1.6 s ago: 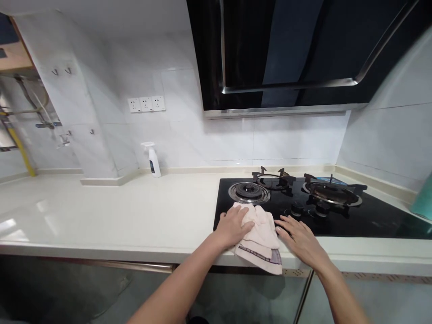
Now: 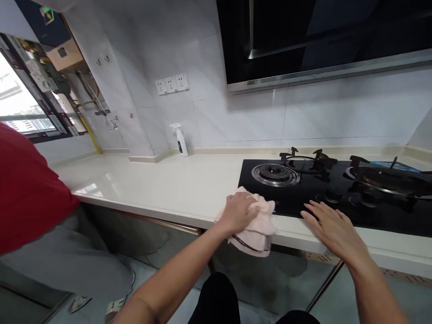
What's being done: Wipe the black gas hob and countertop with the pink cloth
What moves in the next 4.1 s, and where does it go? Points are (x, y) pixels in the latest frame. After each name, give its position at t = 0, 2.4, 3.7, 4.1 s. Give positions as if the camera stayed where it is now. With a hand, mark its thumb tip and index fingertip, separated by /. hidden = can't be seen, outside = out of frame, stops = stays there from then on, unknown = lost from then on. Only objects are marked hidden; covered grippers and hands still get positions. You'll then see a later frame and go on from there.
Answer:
pink cloth: (251, 223) (258, 234) (252, 231) (275, 231)
left hand: (256, 207)/(258, 204) (270, 250)/(263, 228) (273, 244)/(262, 225) (289, 239)/(281, 228)
right hand: (305, 217)/(304, 206) (313, 229)/(306, 218) (304, 219)/(304, 210) (306, 225)/(303, 213)

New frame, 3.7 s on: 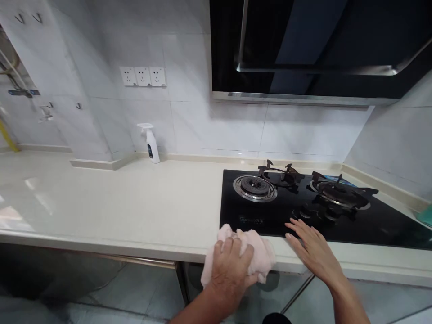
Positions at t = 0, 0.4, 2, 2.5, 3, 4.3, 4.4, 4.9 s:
pink cloth: (240, 257) (261, 253) hidden hidden (261, 259) (359, 263) (349, 263) (286, 252)
left hand: (261, 270)/(250, 249) (275, 260)/(268, 250) unknown

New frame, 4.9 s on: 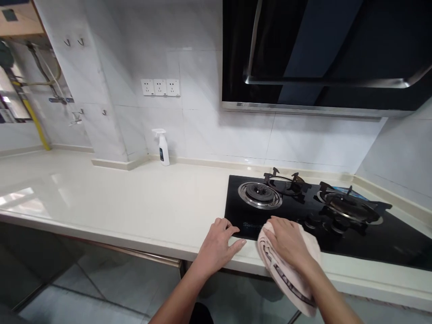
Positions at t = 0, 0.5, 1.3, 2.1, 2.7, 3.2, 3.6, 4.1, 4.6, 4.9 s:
pink cloth: (289, 261) (274, 231) (251, 226) (251, 244) (330, 261) (283, 250) (262, 247) (243, 244) (271, 252) (332, 263)
left hand: (243, 241)/(241, 233) (241, 239)/(240, 232) (234, 232)/(231, 214) (232, 228)/(231, 217) (236, 231)/(235, 224) (236, 228)/(235, 222) (230, 225)/(231, 219) (226, 223)/(227, 215) (233, 228)/(232, 218) (238, 231)/(237, 223)
right hand: (268, 227)/(267, 225) (263, 204)/(266, 202) (233, 219)/(229, 207) (238, 241)/(235, 225) (327, 257)/(322, 240) (272, 243)/(271, 232) (256, 241)/(250, 227) (234, 241)/(232, 228) (270, 250)/(264, 233) (327, 258)/(326, 243)

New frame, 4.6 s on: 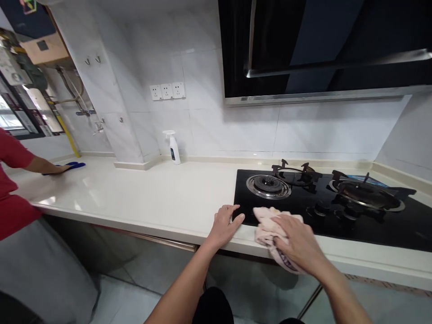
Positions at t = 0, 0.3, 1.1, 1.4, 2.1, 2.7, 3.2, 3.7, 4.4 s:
pink cloth: (278, 237) (341, 247) (262, 237) (261, 236) (193, 231) (234, 216) (234, 186) (230, 191) (201, 189)
left hand: (241, 216)/(240, 207) (245, 218)/(244, 211) (261, 239)/(258, 217) (276, 257)/(269, 220) (195, 228)/(191, 218) (236, 202)/(233, 199) (237, 177)/(232, 178) (233, 185)/(229, 182) (199, 184)/(197, 181)
right hand: (278, 235)/(271, 220) (337, 242)/(336, 229) (284, 218)/(281, 209) (288, 225)/(284, 216) (287, 227)/(284, 219) (287, 229)/(285, 220) (286, 227)/(283, 219) (288, 232)/(285, 221) (288, 229)/(285, 220)

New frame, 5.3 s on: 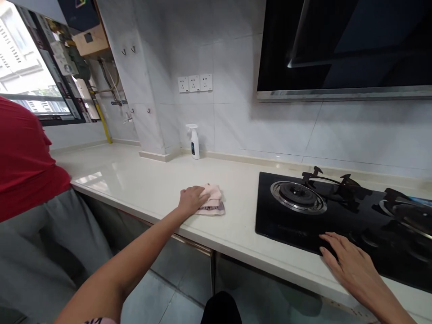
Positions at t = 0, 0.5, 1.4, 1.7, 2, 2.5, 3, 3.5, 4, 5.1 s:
pink cloth: (209, 200) (247, 214) (204, 227) (203, 233) (204, 238) (297, 273) (278, 267) (252, 242) (280, 237) (261, 217)
left hand: (208, 196)/(206, 192) (255, 211)/(249, 206) (202, 218)/(200, 219) (203, 244)/(200, 226) (201, 249)/(201, 224) (301, 298)/(298, 261) (275, 281)/(270, 246) (255, 229)/(251, 222) (282, 221)/(276, 215) (260, 206)/(254, 202)

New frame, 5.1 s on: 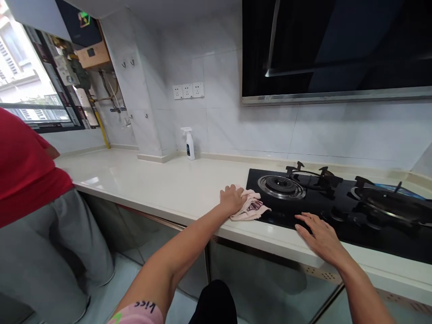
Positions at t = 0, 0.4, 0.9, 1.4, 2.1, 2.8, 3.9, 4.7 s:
pink cloth: (248, 205) (227, 217) (208, 210) (257, 239) (288, 250) (285, 255) (280, 241) (269, 240)
left hand: (246, 195)/(242, 193) (227, 209)/(225, 204) (204, 203)/(201, 201) (253, 238)/(247, 224) (294, 258)/(280, 233) (299, 258)/(286, 225) (261, 231)/(258, 221) (252, 212)/(253, 213)
right hand: (298, 225)/(294, 219) (297, 227)/(294, 219) (296, 226)/(292, 219) (296, 229)/(294, 220) (298, 227)/(294, 219) (287, 228)/(282, 227) (294, 206)/(297, 210) (251, 228)/(251, 217)

